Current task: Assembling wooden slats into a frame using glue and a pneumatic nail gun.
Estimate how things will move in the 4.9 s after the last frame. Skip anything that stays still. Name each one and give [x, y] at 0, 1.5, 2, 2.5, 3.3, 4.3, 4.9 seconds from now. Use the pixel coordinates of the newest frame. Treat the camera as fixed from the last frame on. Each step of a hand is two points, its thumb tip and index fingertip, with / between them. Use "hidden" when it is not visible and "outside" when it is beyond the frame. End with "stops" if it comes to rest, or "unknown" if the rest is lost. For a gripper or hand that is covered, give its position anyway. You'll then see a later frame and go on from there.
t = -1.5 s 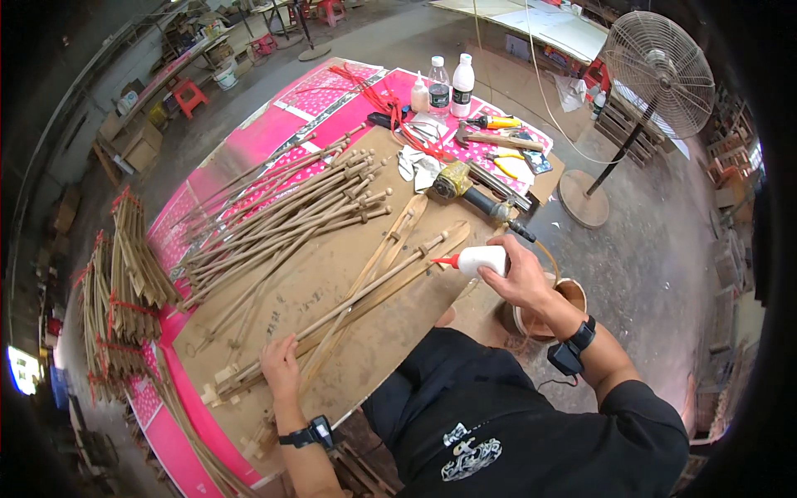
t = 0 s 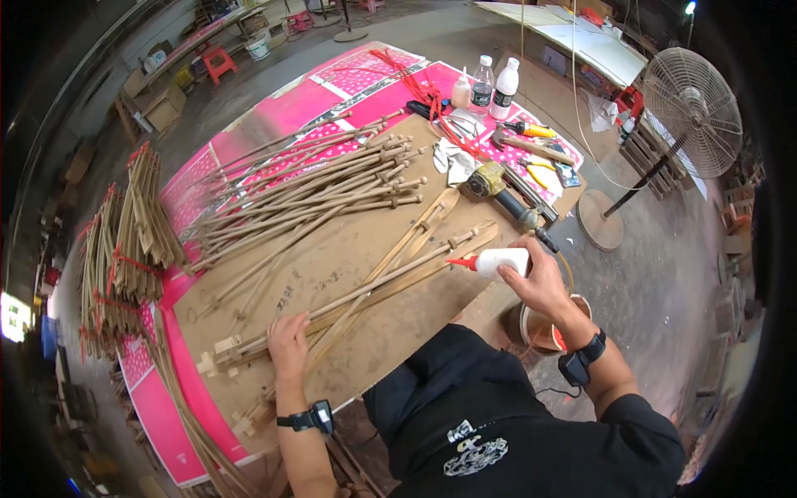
white glue bottle with red nozzle: [501, 263] [418, 298] [325, 341] [247, 358] [249, 352] [306, 317] [401, 333]
crossed wooden slat frame with poles: [361, 296] [348, 304] [332, 308] [320, 307] [327, 297] [323, 312] [361, 295]
left hand: [305, 325]/[306, 316] [312, 320]/[313, 312] [324, 309]/[322, 298] [334, 309]/[322, 301] [335, 308]/[326, 298] [324, 303]/[319, 292] [308, 322]/[309, 314]
right hand: [501, 269]/[513, 249] [429, 300]/[438, 271] [359, 332]/[354, 307] [281, 354]/[270, 322] [278, 351]/[273, 320] [341, 305]/[333, 282] [398, 344]/[396, 317]

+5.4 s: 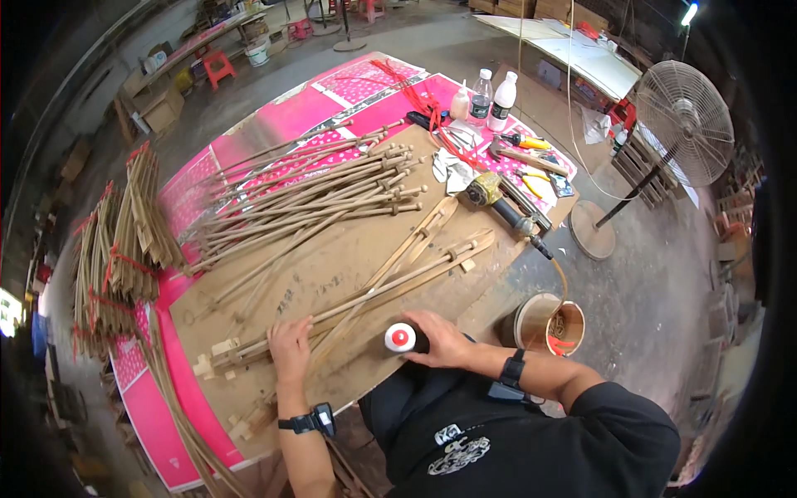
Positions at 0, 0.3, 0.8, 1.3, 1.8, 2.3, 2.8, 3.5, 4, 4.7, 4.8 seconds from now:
pneumatic nail gun: [501, 204] [501, 204] [501, 203] [502, 196] [505, 173] [403, 268] [407, 268] [418, 266] [466, 227] [497, 199] [492, 198]
crossed wooden slat frame with poles: [364, 301] [363, 300] [356, 306] [355, 307] [350, 309] [349, 309] [348, 311] [349, 310] [351, 308] [363, 300] [359, 297]
left hand: [309, 330]/[308, 322] [312, 325]/[312, 317] [313, 324]/[313, 317] [315, 325]/[316, 316] [318, 324]/[319, 317] [320, 322]/[320, 315] [322, 323]/[321, 314] [321, 322]/[320, 314] [316, 324]/[317, 316] [345, 342]/[325, 301] [340, 344]/[322, 305]
right hand: [408, 354]/[404, 313] [455, 343]/[447, 300] [508, 241]/[517, 205] [502, 215]/[511, 186] [497, 188]/[499, 174] [409, 291]/[401, 276] [413, 290]/[402, 274] [418, 289]/[411, 274] [458, 249]/[461, 236] [503, 225]/[501, 191] [498, 224]/[498, 192]

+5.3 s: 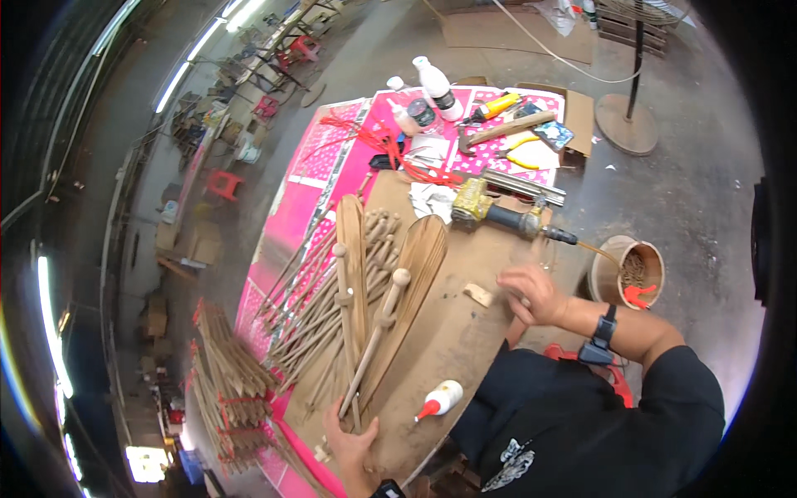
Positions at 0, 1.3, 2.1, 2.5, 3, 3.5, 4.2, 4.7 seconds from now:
crossed wooden slat frame with poles: [367, 342] [523, 397] [523, 391] [526, 390] [525, 419] [531, 408] [513, 417] [522, 410]
yellow rubber band: hidden hidden hidden hidden hidden hidden [527, 389] [525, 369]
left hand: [375, 422]/[341, 402] [482, 472]/[453, 453] [517, 391]/[508, 375] [508, 405]/[497, 378] [511, 426]/[497, 398] [511, 403]/[511, 376] [488, 416]/[504, 378] [503, 408]/[516, 377]
right hand: [513, 297]/[502, 282] [525, 439]/[511, 428] [538, 421]/[521, 407] [618, 283]/[616, 279] [615, 281]/[617, 283] [633, 261]/[632, 257] [547, 375]/[528, 375] [549, 341]/[531, 359]

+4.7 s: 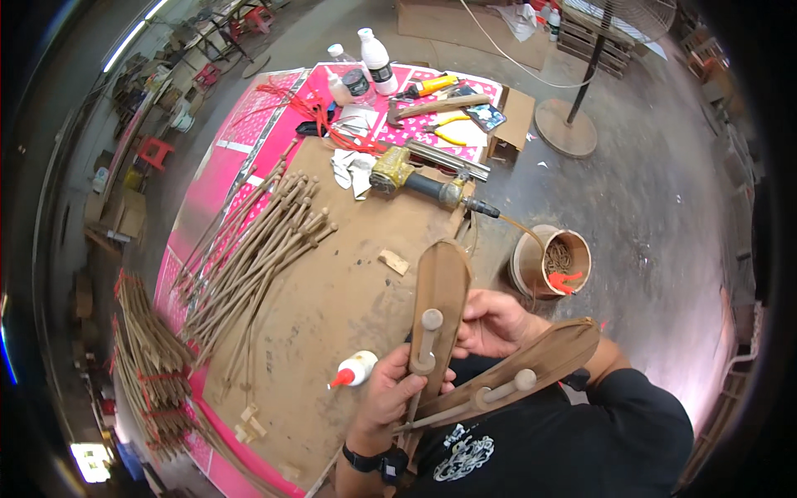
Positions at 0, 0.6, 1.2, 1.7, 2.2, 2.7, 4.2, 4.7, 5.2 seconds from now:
crossed wooden slat frame with poles: [442, 380] [448, 370] [445, 378] [460, 357] [457, 337] [460, 333] [337, 426] [316, 410] [265, 492]
yellow rubber band: [441, 330] [435, 296] [456, 324] [442, 322] [450, 303] [456, 301] hidden hidden hidden
left hand: [420, 376]/[433, 345] [427, 374]/[440, 350] [420, 384]/[430, 357] [450, 373]/[441, 349] [453, 356]/[439, 338] [456, 355]/[443, 337] [410, 490]/outside [438, 474]/[415, 482] outside
right hand: [467, 303]/[447, 321] [471, 327]/[403, 294] [505, 308]/[507, 303] [454, 238]/[473, 247] [438, 245]/[452, 232] [439, 268]/[467, 262] [326, 419]/[312, 390] [298, 429]/[295, 418] [365, 441]/[330, 428]

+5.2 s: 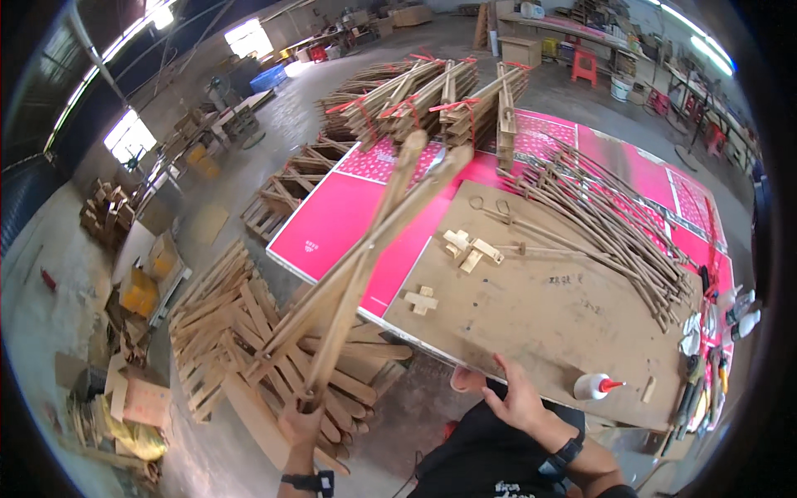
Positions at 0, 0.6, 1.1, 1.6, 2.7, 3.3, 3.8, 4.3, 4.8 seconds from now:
crossed wooden slat frame with poles: [361, 261] [356, 244] [355, 245] [362, 240] [373, 247] [361, 233] stops
crossed pair of plain wooden slats: [258, 402] [258, 402] [258, 402] [258, 402] [258, 402] [275, 399] [261, 415] [186, 369] [549, 328]
left hand: [324, 400]/[310, 397] [313, 351]/[295, 338] [322, 346]/[303, 337] [326, 347]/[308, 337] [333, 347]/[309, 334] [317, 439]/[311, 452] [305, 467]/[306, 475] [265, 419]/[261, 410] [504, 392]/[482, 342]
right hand: [484, 394]/[499, 356] [508, 377]/[518, 356] [508, 377]/[517, 360] [510, 377]/[517, 359] [532, 365]/[537, 349] [540, 357]/[544, 342] [537, 355]/[540, 340] [496, 420]/[497, 398] [598, 425]/[615, 378]

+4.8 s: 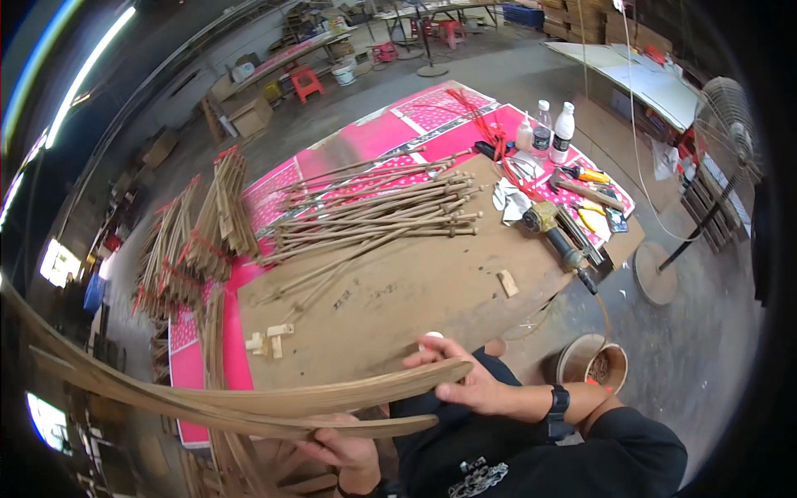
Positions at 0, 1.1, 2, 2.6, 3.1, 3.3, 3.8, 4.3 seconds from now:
white glue bottle with red nozzle: [432, 339] [432, 339] [433, 365] [432, 364] [436, 349] [447, 334] [442, 341] [443, 344]
crossed pair of plain wooden slats: [230, 405] [341, 304] [395, 334] [389, 329] [375, 327] [385, 320] [399, 321] [399, 321]
left hand: [311, 436]/[274, 415] [263, 367]/[234, 321] [423, 350]/[406, 315] [409, 341]/[387, 309] [398, 343]/[379, 311] [389, 335]/[373, 309] [360, 267]/[354, 251] [363, 249]/[366, 237]
right hand: [434, 388]/[420, 339] [455, 360]/[458, 313] [441, 379]/[436, 351] [442, 377]/[436, 350] [445, 365]/[443, 337] [450, 355]/[451, 326] [446, 368]/[445, 335] [449, 377]/[447, 340]

